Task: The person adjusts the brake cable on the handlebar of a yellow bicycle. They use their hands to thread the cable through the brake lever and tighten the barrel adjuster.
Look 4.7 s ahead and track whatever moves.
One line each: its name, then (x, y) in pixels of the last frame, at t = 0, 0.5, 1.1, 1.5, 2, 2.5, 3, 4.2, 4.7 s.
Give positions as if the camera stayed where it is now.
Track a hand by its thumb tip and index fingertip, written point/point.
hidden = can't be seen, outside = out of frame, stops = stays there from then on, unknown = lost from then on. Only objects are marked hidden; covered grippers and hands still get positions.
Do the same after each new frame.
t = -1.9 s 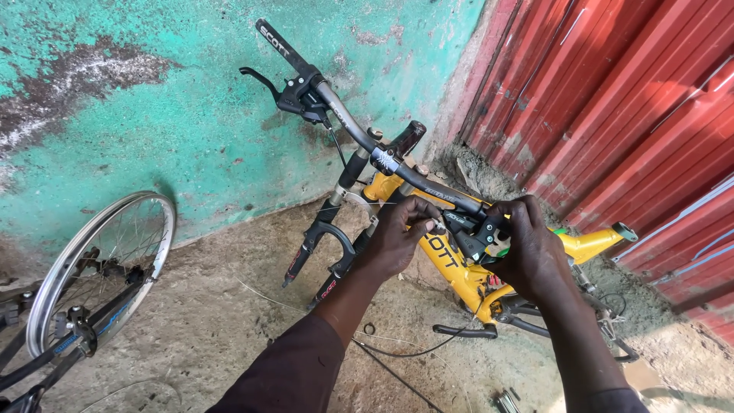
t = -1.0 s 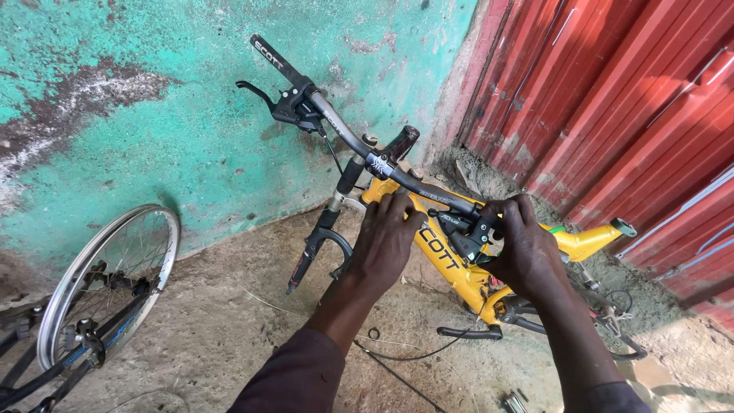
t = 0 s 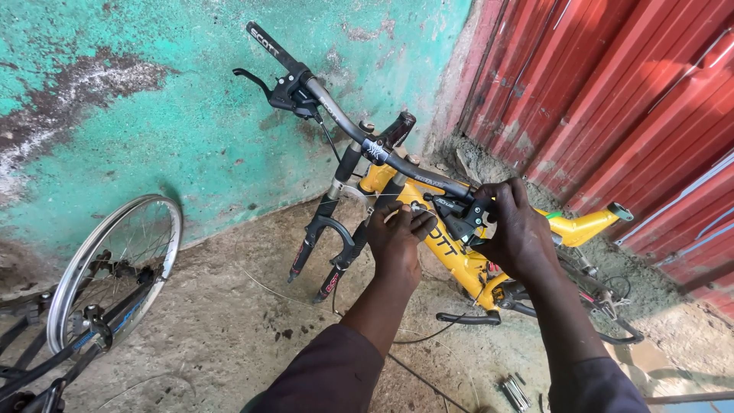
small silver barrel adjuster: (415, 208) (421, 207) (430, 200) (431, 202) (432, 203) (430, 207) (431, 206) (438, 207) (437, 205)
left hand: (399, 209)/(400, 203) (408, 197)/(405, 194) (416, 187)/(414, 184) (417, 192)/(414, 188) (428, 199)/(427, 193) (425, 203)/(423, 198) (422, 203)/(421, 198) (433, 202)/(432, 197) (431, 201)/(431, 197)
right hand: (474, 248)/(483, 196) (471, 247)/(483, 195) (463, 249)/(485, 195) (459, 253)/(486, 195) (459, 252)/(485, 197) (467, 255)/(482, 198) (466, 253)/(483, 198) (463, 255)/(484, 196) (476, 249)/(485, 196)

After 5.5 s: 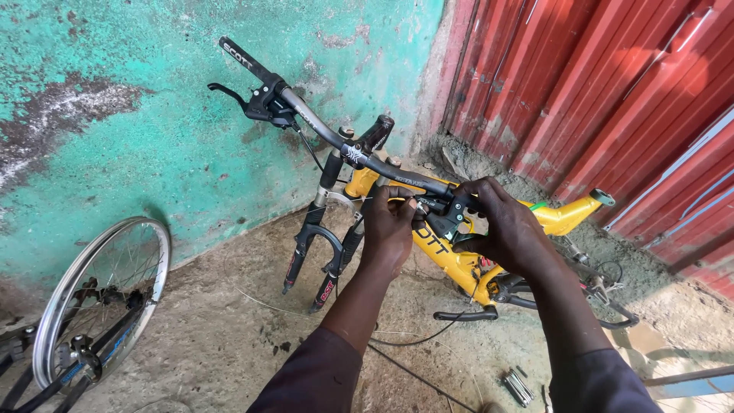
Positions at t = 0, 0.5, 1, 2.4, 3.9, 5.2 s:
left hand: (410, 200)/(409, 195) (417, 205)/(416, 200) (422, 206)/(421, 203) (421, 203)/(420, 207) (419, 199)/(427, 198) (422, 199)/(423, 201)

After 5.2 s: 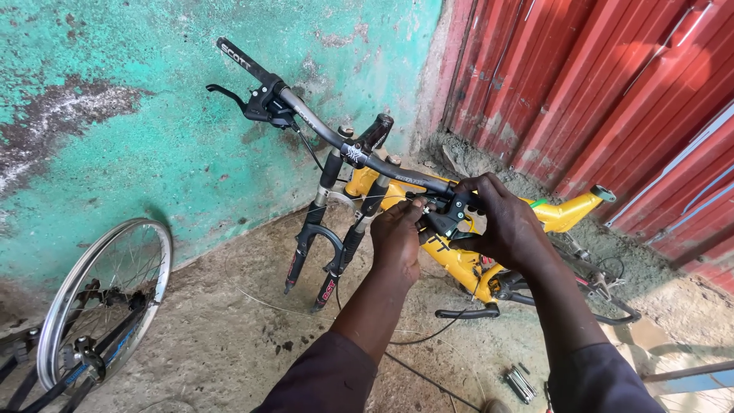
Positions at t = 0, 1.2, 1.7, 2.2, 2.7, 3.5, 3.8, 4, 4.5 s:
left hand: (423, 199)/(424, 201) (423, 197)/(419, 205) (422, 196)/(423, 198) (422, 194)/(419, 202) (420, 196)/(418, 201) (415, 198)/(413, 204) (410, 194)/(408, 203) stops
right hand: (458, 246)/(462, 191) (457, 247)/(459, 191) (458, 246)/(459, 190) (460, 247)/(460, 191) (460, 247)/(461, 191) (462, 246)/(465, 195) (457, 246)/(462, 192) (456, 244)/(461, 193) (463, 240)/(470, 207)

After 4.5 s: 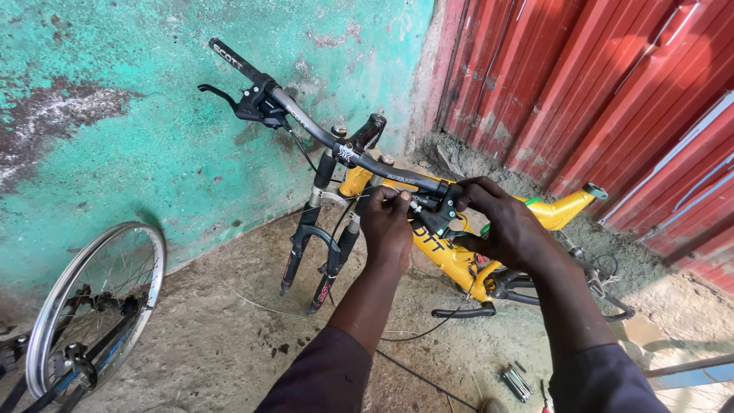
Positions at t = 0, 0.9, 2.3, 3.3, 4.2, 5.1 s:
yellow Scott bicycle: (427, 237) (424, 235) (417, 242) (399, 228) (419, 232) (416, 227)
left hand: (401, 194)/(399, 201) (391, 184)/(389, 193) (398, 198)/(406, 210) (439, 241)/(442, 237) (444, 255)/(444, 243) (445, 248)/(452, 243)
right hand: (455, 239)/(461, 205) (458, 243)/(464, 227) (465, 238)/(469, 227) (468, 235)/(471, 229) (479, 237)/(475, 200) (480, 235)/(476, 194)

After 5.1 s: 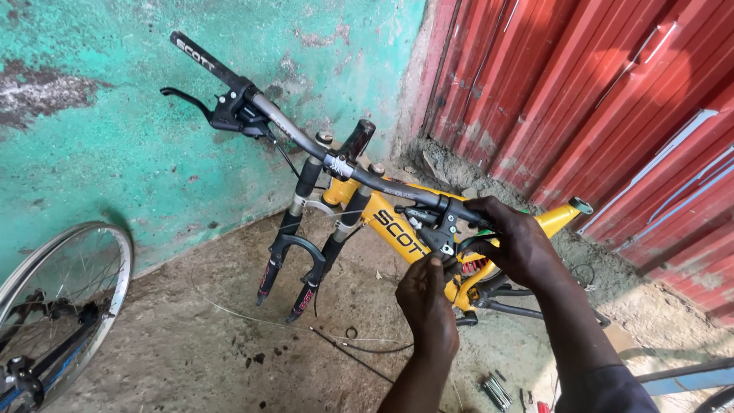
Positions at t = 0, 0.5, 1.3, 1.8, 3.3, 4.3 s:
yellow Scott bicycle: (407, 240) (413, 239) (431, 248) (427, 249) (419, 242) (408, 240)
left hand: (438, 263)/(445, 257) (440, 258)/(443, 256) (402, 208)/(396, 208) (400, 211)/(396, 216) (430, 254)/(430, 252) (433, 255)/(440, 241)
right hand: (473, 250)/(471, 207) (474, 252)/(477, 243) (470, 252)/(482, 238) (470, 251)/(482, 239) (467, 248)/(481, 213) (471, 237)/(483, 206)

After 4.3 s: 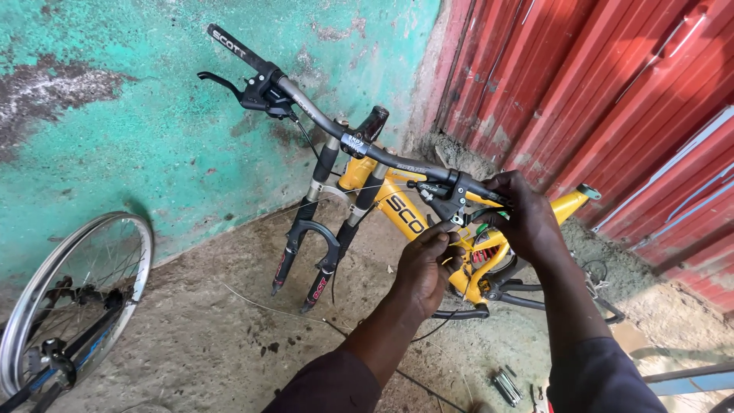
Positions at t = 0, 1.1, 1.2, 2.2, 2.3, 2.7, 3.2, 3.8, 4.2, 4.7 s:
yellow Scott bicycle: (419, 223) (402, 206) (386, 181) (342, 166) (364, 191) (406, 225) (401, 212) stops
small black-handled screwdriver: (439, 405) (439, 405) (439, 405) (399, 335) (403, 319) (412, 239) (435, 230) (433, 228) (435, 226) (426, 236)
left hand: (444, 236)/(450, 223) (432, 220)/(435, 212) (418, 186)/(418, 180) (414, 349)/(404, 343) (408, 334)/(407, 332) (410, 241)/(426, 252) (427, 234)/(443, 248) (427, 229)/(440, 243) (433, 225)/(443, 245) (421, 240)/(432, 259)
right hand: (480, 219)/(493, 188) (474, 205)/(483, 187) (447, 170)/(465, 154) (366, 147)/(383, 69) (421, 176)/(432, 124) (458, 227)/(470, 191) (470, 222)/(479, 184) (471, 220)/(480, 180) (467, 225)/(470, 185) (465, 225)/(466, 176)

